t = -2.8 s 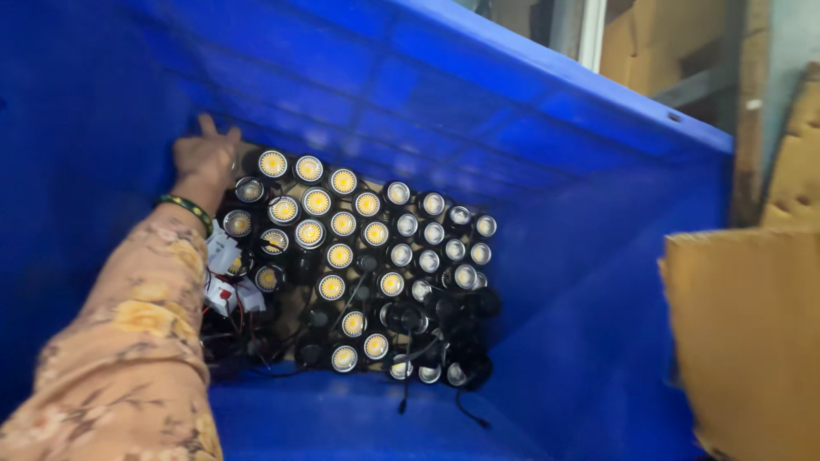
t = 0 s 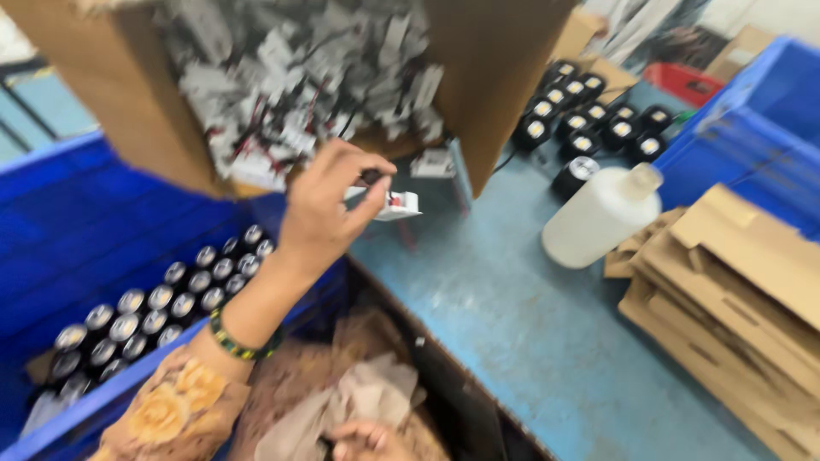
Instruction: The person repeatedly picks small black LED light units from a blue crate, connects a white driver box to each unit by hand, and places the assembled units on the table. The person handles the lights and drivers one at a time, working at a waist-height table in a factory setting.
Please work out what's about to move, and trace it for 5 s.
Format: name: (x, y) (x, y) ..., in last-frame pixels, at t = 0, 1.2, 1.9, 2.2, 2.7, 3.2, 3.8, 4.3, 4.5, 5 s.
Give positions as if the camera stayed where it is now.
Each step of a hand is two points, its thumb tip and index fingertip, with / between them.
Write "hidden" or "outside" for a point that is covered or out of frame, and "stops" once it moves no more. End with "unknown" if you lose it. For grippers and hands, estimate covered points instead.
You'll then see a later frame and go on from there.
black LED light unit: (328, 446) (377, 449) (368, 443) (365, 442) (369, 439) (375, 440) (197, 390) outside outside outside
white driver box: (391, 205) (275, 459) outside outside outside outside (73, 433) outside outside outside
left hand: (383, 182)/(382, 167) outside outside outside outside outside (280, 451)/(284, 430) outside outside outside
right hand: (340, 447)/(329, 433) (398, 460)/(392, 448) outside outside outside outside (382, 451)/(378, 408) (248, 316)/(243, 304) (185, 306)/(187, 294) (197, 314)/(204, 298)

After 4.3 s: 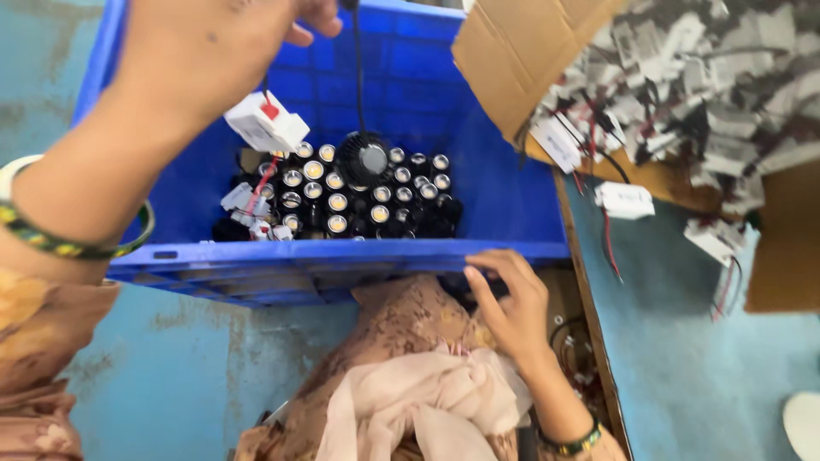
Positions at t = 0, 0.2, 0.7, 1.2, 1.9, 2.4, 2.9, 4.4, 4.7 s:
black LED light unit: (364, 159) (309, 111) (240, 135) (251, 149) stops
white driver box: (266, 123) (282, 130) (232, 138) (236, 150) (238, 167) stops
black LED light unit: hidden hidden hidden hidden hidden hidden hidden (783, 448) (760, 440)
black LED light unit: hidden hidden hidden hidden hidden hidden hidden (726, 433) (704, 437)
left hand: outside/(321, 4) (276, 35)/(267, 30) (223, 86)/(223, 80) (219, 119)/(223, 109) (373, 244)/(374, 238) (405, 245)/(398, 251) (406, 214)/(398, 218) outside/(781, 376) (733, 415)/(707, 383)
right hand: (470, 271)/(473, 259) (417, 219)/(422, 208) (410, 225)/(419, 214) (420, 240)/(425, 229) (414, 228)/(417, 217) (402, 226)/(413, 220) (392, 223)/(408, 223) (731, 451)/(786, 428) (679, 456)/(727, 438)

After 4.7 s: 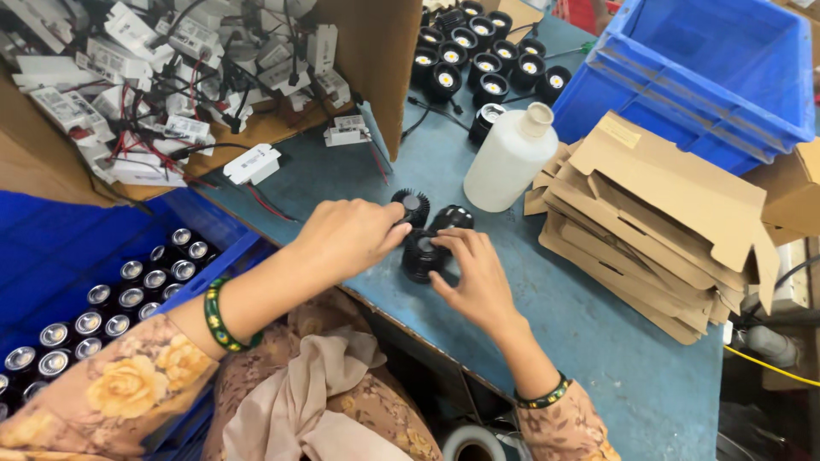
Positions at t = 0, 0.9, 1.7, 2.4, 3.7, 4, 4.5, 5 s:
black LED light unit: (451, 223) (475, 227) (458, 233) (475, 256) (452, 248) stops
black LED light unit: (424, 255) (427, 259) (427, 259) (435, 239) (444, 209) stops
white driver box: (252, 164) (252, 164) (252, 164) (252, 164) (252, 164) (252, 164) (252, 164) (296, 202)
left hand: (407, 230)/(388, 225) (368, 280)/(369, 257) (369, 240)/(378, 234) (434, 296)/(439, 263) (222, 194)/(228, 186) (217, 141)/(219, 130) (215, 147)/(209, 135) (250, 162)/(249, 150)
right hand: (434, 278)/(437, 241) (463, 241)/(482, 205) (476, 206)/(470, 208) (508, 274)/(514, 270) (400, 286)/(403, 279) (406, 277)/(412, 267) (416, 273)/(407, 262) (417, 273)/(418, 256)

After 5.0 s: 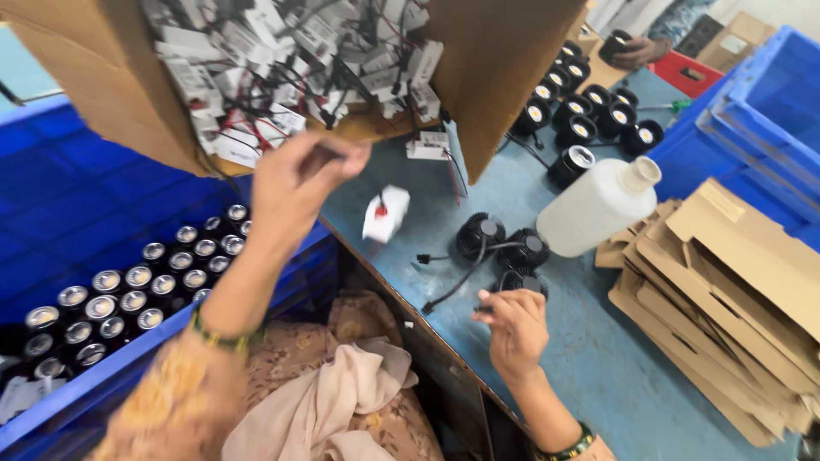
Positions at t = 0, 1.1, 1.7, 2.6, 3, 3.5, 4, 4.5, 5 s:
black LED light unit: (521, 286) (503, 279) stops
white driver box: (386, 213) hidden (319, 364) hidden hidden hidden hidden hidden (343, 347)
left hand: (354, 166)/(354, 154) (404, 362)/(405, 340) (401, 362)/(401, 341) (396, 362)/(395, 342) (402, 362)/(400, 341) (407, 368)/(403, 345) (409, 366)/(403, 343) (410, 369)/(409, 351) (414, 370)/(409, 349)
right hand: (478, 305)/(486, 289) (446, 349)/(446, 334) (435, 348)/(437, 331) (429, 371)/(428, 346) (437, 360)/(434, 339) (439, 359)/(438, 337) (437, 356)/(437, 335) (440, 365)/(437, 344) (438, 363)/(437, 346)

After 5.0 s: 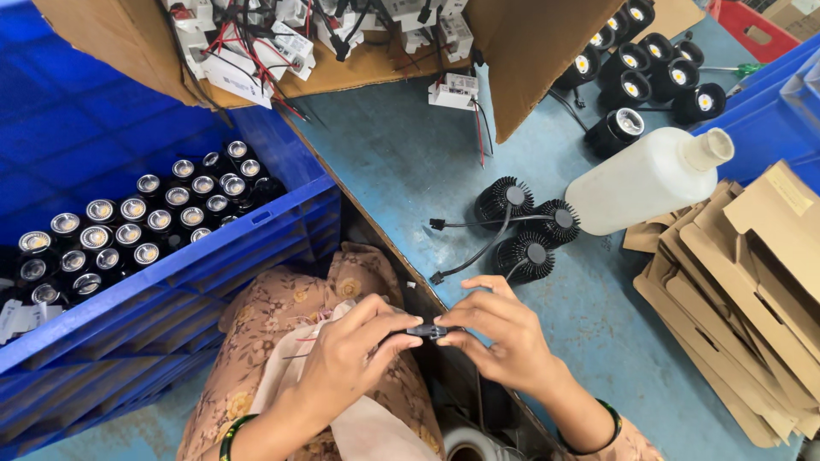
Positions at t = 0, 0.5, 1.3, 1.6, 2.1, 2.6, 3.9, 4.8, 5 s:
black LED light unit: (525, 257) (524, 255) (544, 282) (360, 305) outside outside outside hidden hidden
white driver box: (341, 311) hidden hidden (165, 445) outside outside outside hidden hidden
left hand: (415, 343)/(412, 321) (421, 344)/(417, 321) (417, 350)/(420, 335) (264, 345)/(280, 347) outside outside outside (318, 247)/(328, 230) (357, 232)/(369, 222)
right hand: (441, 338)/(443, 321) (442, 342)/(441, 320) (531, 303)/(548, 250) (402, 316)/(390, 252) (146, 228)/(154, 198) (157, 222)/(163, 212) (154, 284)/(160, 232) (459, 288)/(448, 269) (449, 282)/(443, 268)

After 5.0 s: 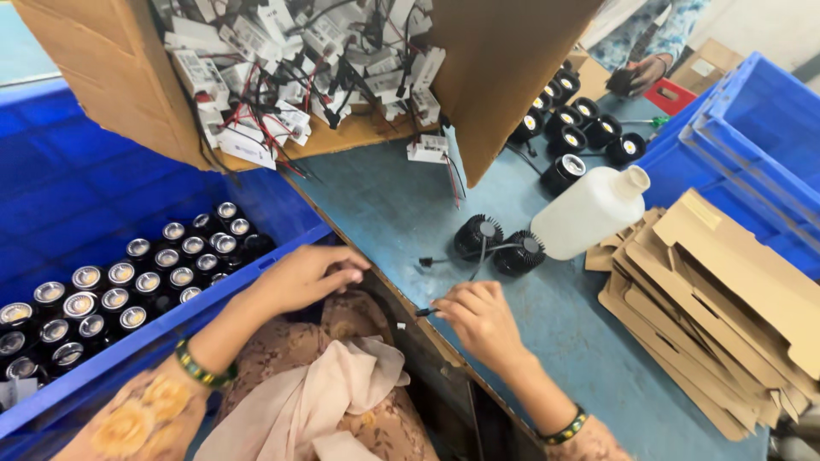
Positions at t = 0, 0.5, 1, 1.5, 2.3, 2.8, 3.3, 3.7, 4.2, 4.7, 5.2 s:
white driver box: (428, 150) (407, 170) (387, 188) (367, 215) (341, 397) hidden hidden hidden hidden hidden hidden
left hand: (354, 275)/(363, 265) (451, 151)/(465, 112) (383, 185)/(402, 182) (424, 177)/(424, 168) (402, 336)/(405, 318) (414, 353)/(409, 339) (410, 346)/(407, 337) (411, 342)/(412, 334) (420, 349)/(423, 333) (423, 348)/(423, 331) (420, 341)/(419, 328)

